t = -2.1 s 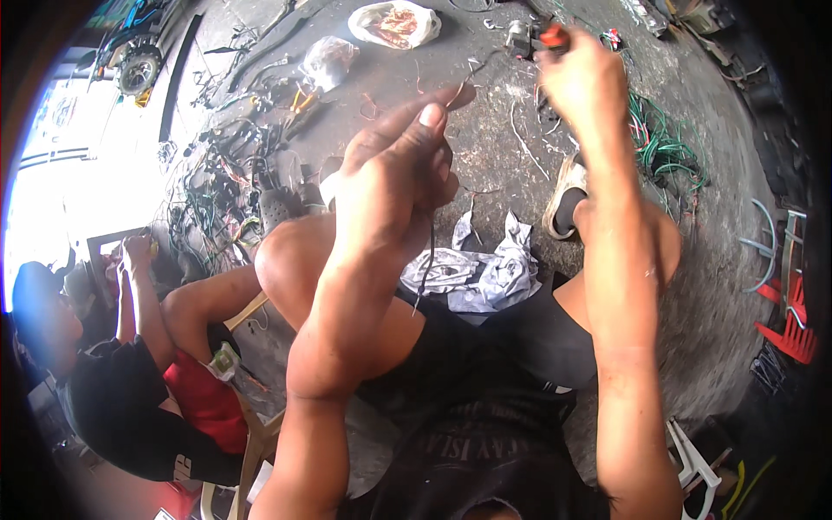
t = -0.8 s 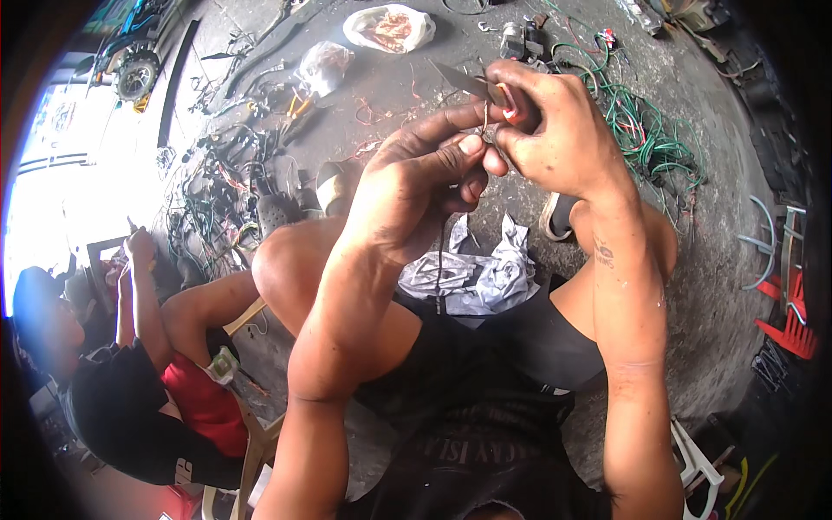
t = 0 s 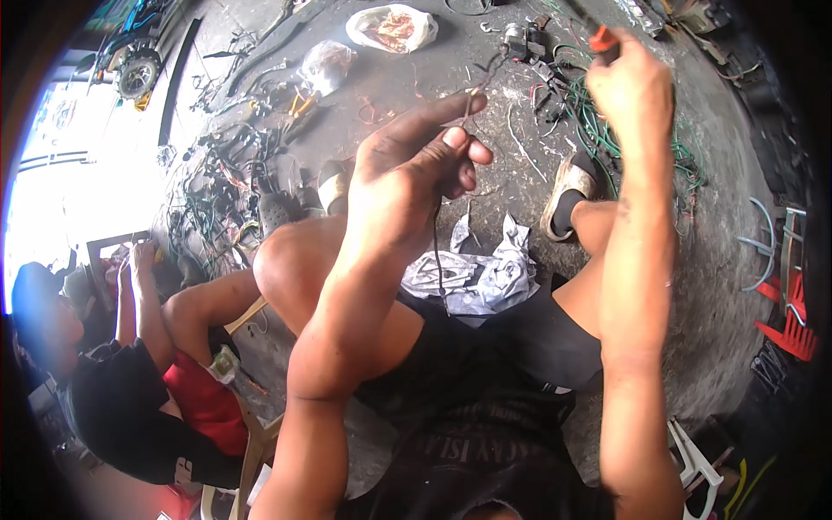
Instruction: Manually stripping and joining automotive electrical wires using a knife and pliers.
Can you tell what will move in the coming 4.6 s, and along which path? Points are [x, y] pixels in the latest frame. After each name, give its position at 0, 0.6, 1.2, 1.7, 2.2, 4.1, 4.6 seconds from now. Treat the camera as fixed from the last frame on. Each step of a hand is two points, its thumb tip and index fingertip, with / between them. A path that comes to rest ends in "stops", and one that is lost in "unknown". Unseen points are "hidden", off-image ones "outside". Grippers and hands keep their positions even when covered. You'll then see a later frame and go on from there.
orange and black utility knife: [602, 42] [544, 74] [474, 109] [490, 95] [492, 111] [485, 110] [516, 85]
black wire with blue connector: [458, 146] [471, 146] [455, 141] [443, 135] [444, 129] [455, 127] [435, 111]
left hand: [462, 126]/[471, 98] [478, 124]/[487, 107] [451, 114]/[469, 116] [442, 111]/[458, 111] [435, 112]/[453, 103] [447, 111]/[465, 108] [429, 106]/[447, 92]
right hand: [600, 48]/[603, 36] [485, 74]/[489, 73] [491, 125]/[483, 109] [521, 92]/[511, 84] [510, 113]/[503, 99] [499, 110]/[484, 100] [518, 86]/[513, 74]

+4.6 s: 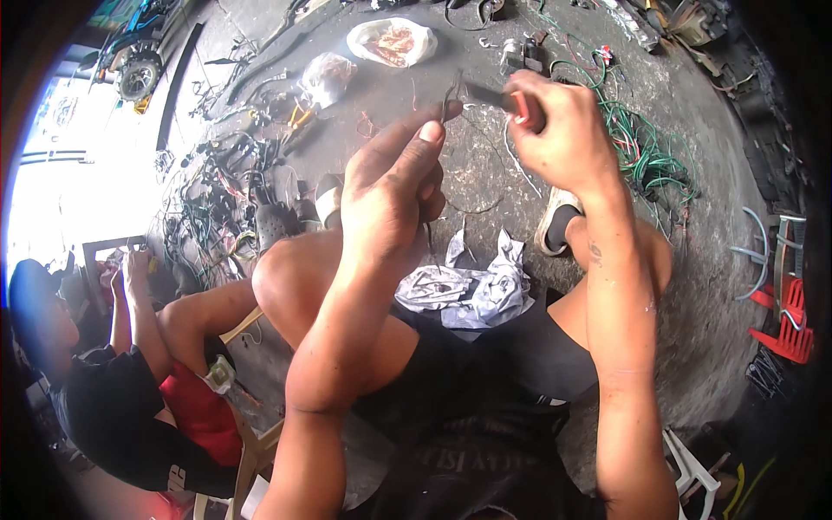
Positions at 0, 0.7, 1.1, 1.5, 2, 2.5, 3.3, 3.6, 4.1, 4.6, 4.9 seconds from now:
orange and black utility knife: [517, 105] [496, 111] [547, 78] [558, 84] [471, 132] [568, 56] [499, 108] [537, 94] [480, 121] [565, 75] [479, 126]
black wire with blue connector: [439, 130] [447, 133] [435, 129] [469, 139] [448, 142] [420, 133] [439, 135] [425, 130] [444, 134] [440, 139] [441, 142]
left hand: [434, 126]/[451, 111] [445, 127]/[459, 134] [430, 123]/[451, 116] [466, 138]/[487, 132] [444, 132]/[458, 119] [421, 138]/[441, 117] [431, 125]/[451, 130] [417, 130]/[438, 118] [437, 130]/[449, 123] [424, 143]/[453, 114] [430, 135]/[453, 105]
right hand: [519, 106]/[515, 94] [512, 104]/[508, 91] [527, 95]/[531, 84] [513, 62]/[506, 68] [489, 138]/[487, 131] [578, 69]/[580, 57] [522, 106]/[519, 87] [533, 95]/[535, 81] [497, 119]/[500, 102] [553, 79]/[553, 64] [496, 123]/[495, 104]

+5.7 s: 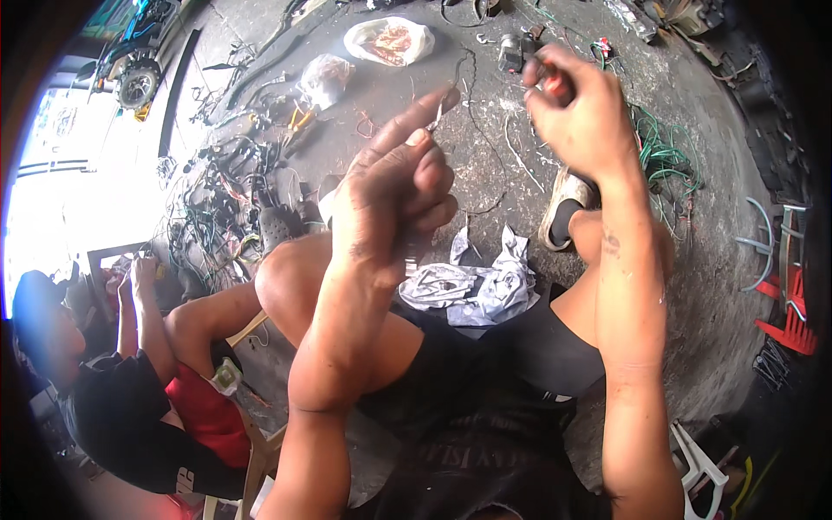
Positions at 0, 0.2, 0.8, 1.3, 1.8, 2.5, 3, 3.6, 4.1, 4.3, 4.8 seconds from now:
orange and black utility knife: [553, 83] [493, 116] [566, 46] [539, 106] [512, 116] [516, 106] [493, 112] [611, 30] [503, 111] [502, 109] [507, 103]
black wire with blue connector: [434, 125] [448, 134] [441, 127] [449, 142] [444, 129] [434, 111] [457, 121] [470, 118] [456, 133] [457, 125] [457, 123]
left hand: [422, 132]/[444, 94] [435, 135]/[455, 101] [432, 140]/[445, 99] [411, 134]/[452, 129] [370, 87]/[426, 85] [427, 107]/[446, 106] [440, 114]/[462, 102] [457, 122]/[477, 94] [448, 118]/[460, 110] [444, 121]/[459, 114] [447, 118]/[466, 104]
right hand: [541, 82]/[542, 66] [502, 122]/[499, 94] [559, 65]/[565, 50] [501, 147]/[494, 133] [457, 149]/[457, 147] [494, 119]/[504, 109] [508, 115]/[506, 97] [594, 30]/[608, 26] [513, 106]/[507, 87] [516, 103]/[508, 82] [521, 93]/[515, 73]

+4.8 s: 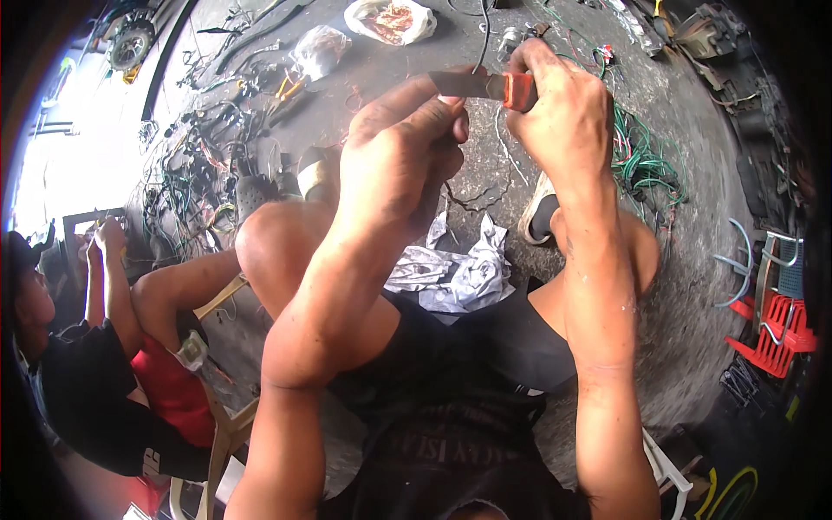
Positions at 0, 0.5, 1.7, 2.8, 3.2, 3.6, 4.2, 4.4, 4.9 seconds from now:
orange and black utility knife: [511, 90] [516, 105] [497, 97] [585, 79] [489, 102] [493, 96] [511, 89] [488, 100] [486, 95]
black wire with blue connector: [463, 99] [457, 86] [458, 97] [445, 102] [453, 108] [457, 102] [439, 91] [438, 100] [451, 98]
left hand: [453, 91]/[474, 81] [443, 98]/[465, 84] [443, 94]/[459, 88] [438, 92]/[453, 92] [439, 96]/[453, 87] [444, 92]/[466, 83] [427, 92]/[445, 90] [434, 93]/[450, 86] [440, 94]/[463, 87]
right hand: [526, 82]/[523, 61] [519, 105]/[520, 90] [505, 96]/[505, 79] [561, 71]/[570, 59] [503, 108]/[498, 84] [512, 105]/[504, 79] [509, 93]/[514, 71] [502, 102]/[497, 79] [503, 102]/[502, 77]

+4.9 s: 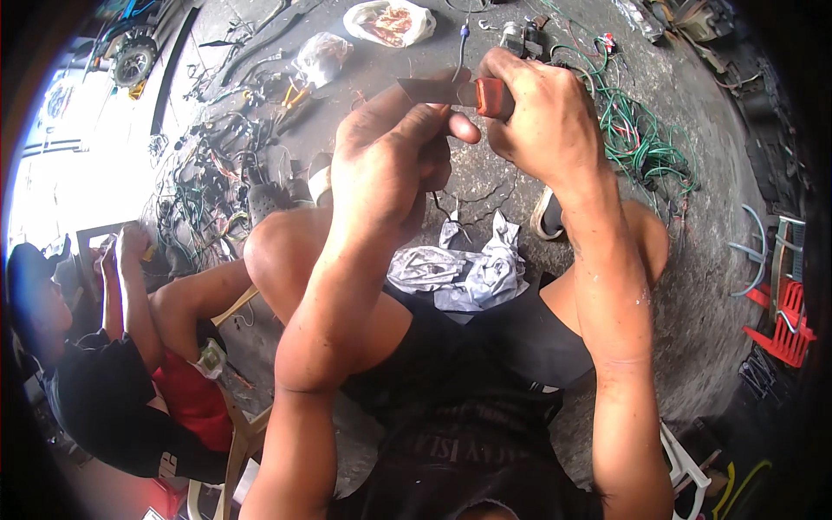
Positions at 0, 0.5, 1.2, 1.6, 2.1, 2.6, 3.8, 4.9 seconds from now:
orange and black utility knife: [484, 96] [600, 31] [487, 102] [589, 44] [492, 106] [552, 77] [500, 81] [625, 87]
black wire with blue connector: [446, 104] [443, 96] [445, 109] [445, 106] [454, 111] [450, 101] [459, 93] [558, 83]
left hand: [434, 100]/[457, 91] [427, 102]/[447, 94] [436, 101]/[452, 92] [434, 106]/[453, 97] [445, 109]/[461, 90] [439, 91]/[459, 81] [449, 82]/[460, 69] [546, 91]/[546, 82]
right hand: [502, 102]/[497, 76] [590, 33]/[603, 24] [509, 106]/[498, 79] [573, 45]/[579, 31] [502, 109]/[502, 84] [538, 71]/[546, 65] [519, 84]/[513, 60] [577, 79]/[567, 69]

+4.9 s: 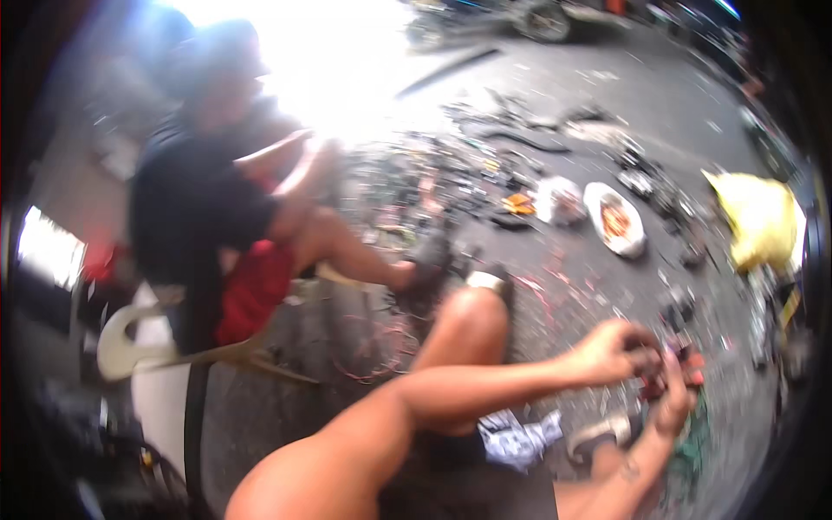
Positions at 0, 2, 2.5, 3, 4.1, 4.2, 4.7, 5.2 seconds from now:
orange and black utility knife: [689, 369] hidden hidden [638, 395] [608, 425] [609, 431] [603, 412] [595, 390]
black wire with blue connector: [657, 351] outside outside [527, 383] [526, 300] [545, 286] [559, 296] [591, 242]
left hand: [650, 356]/[652, 348] outside outside [528, 400]/[533, 401] [534, 305]/[536, 297] [548, 294]/[550, 286] [559, 304]/[560, 296] [602, 241]/[595, 240]

